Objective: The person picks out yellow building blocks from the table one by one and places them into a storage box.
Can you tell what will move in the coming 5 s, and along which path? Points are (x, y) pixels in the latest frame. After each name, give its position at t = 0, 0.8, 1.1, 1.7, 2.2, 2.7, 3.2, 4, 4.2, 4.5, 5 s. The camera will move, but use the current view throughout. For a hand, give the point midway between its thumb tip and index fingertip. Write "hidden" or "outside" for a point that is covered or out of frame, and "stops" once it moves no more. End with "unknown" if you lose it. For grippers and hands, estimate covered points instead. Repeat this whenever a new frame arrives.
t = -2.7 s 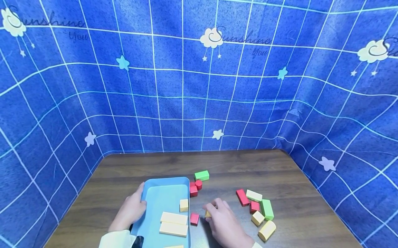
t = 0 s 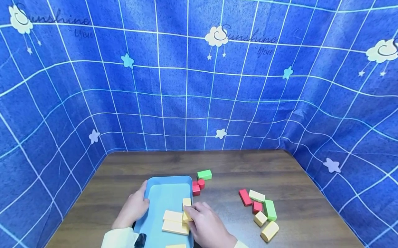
right hand: (181, 215) (179, 220) (179, 220) (179, 221) (187, 223) (202, 223) (218, 217) (235, 214) (237, 214) stops

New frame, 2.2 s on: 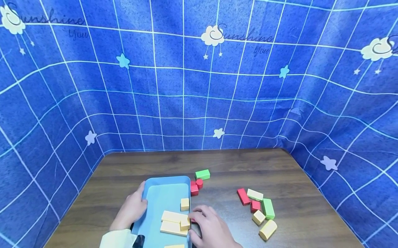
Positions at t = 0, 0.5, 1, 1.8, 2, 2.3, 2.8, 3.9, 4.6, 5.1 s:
right hand: (185, 224) (200, 223) (217, 216) (233, 213) (235, 213) (236, 213) (236, 213) (234, 215) (228, 217) (224, 216)

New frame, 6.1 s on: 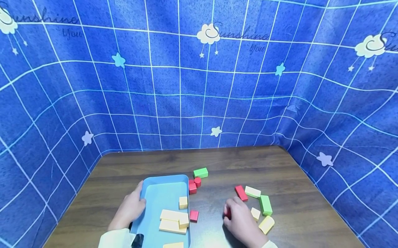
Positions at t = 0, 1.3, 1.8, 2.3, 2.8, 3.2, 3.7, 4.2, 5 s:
red cube block: (228, 213) (233, 206) stops
yellow cube block: (256, 214) hidden hidden (224, 204) (215, 204) (209, 205) (202, 204) (195, 203) (186, 209)
right hand: (223, 216) (233, 210) (228, 212) (216, 202) (205, 203) (200, 203) (193, 203) (190, 204) (184, 207)

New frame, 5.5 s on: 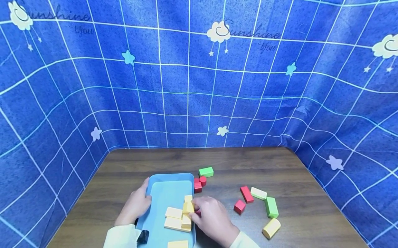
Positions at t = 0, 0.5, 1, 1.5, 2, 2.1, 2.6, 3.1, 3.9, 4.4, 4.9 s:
right hand: (187, 212) (186, 211) (186, 216) (182, 212) (181, 211) (182, 212) (192, 219) (205, 219) (222, 221) (234, 222) (241, 225)

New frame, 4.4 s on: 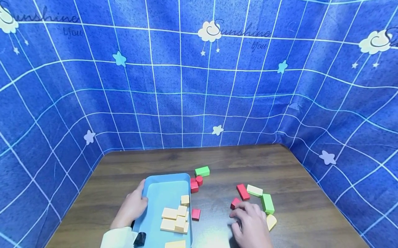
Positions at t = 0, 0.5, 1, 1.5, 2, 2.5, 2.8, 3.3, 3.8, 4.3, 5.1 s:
yellow cylinder block: (271, 222) (271, 222) (271, 222) (271, 222) hidden hidden hidden (241, 225) (225, 225) (215, 223) (200, 213)
right hand: (230, 220) (237, 223) (236, 226) (237, 227) (245, 225) (245, 228) (244, 230) (235, 227) (220, 225) (214, 218) (196, 215)

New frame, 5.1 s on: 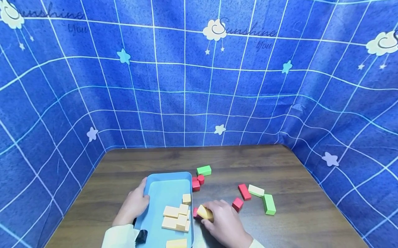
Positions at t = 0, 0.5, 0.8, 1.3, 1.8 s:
yellow cylinder block: (205, 213) (190, 205) (186, 204) (178, 201) hidden
right hand: (198, 214) (184, 206) (181, 205) (176, 201) unknown

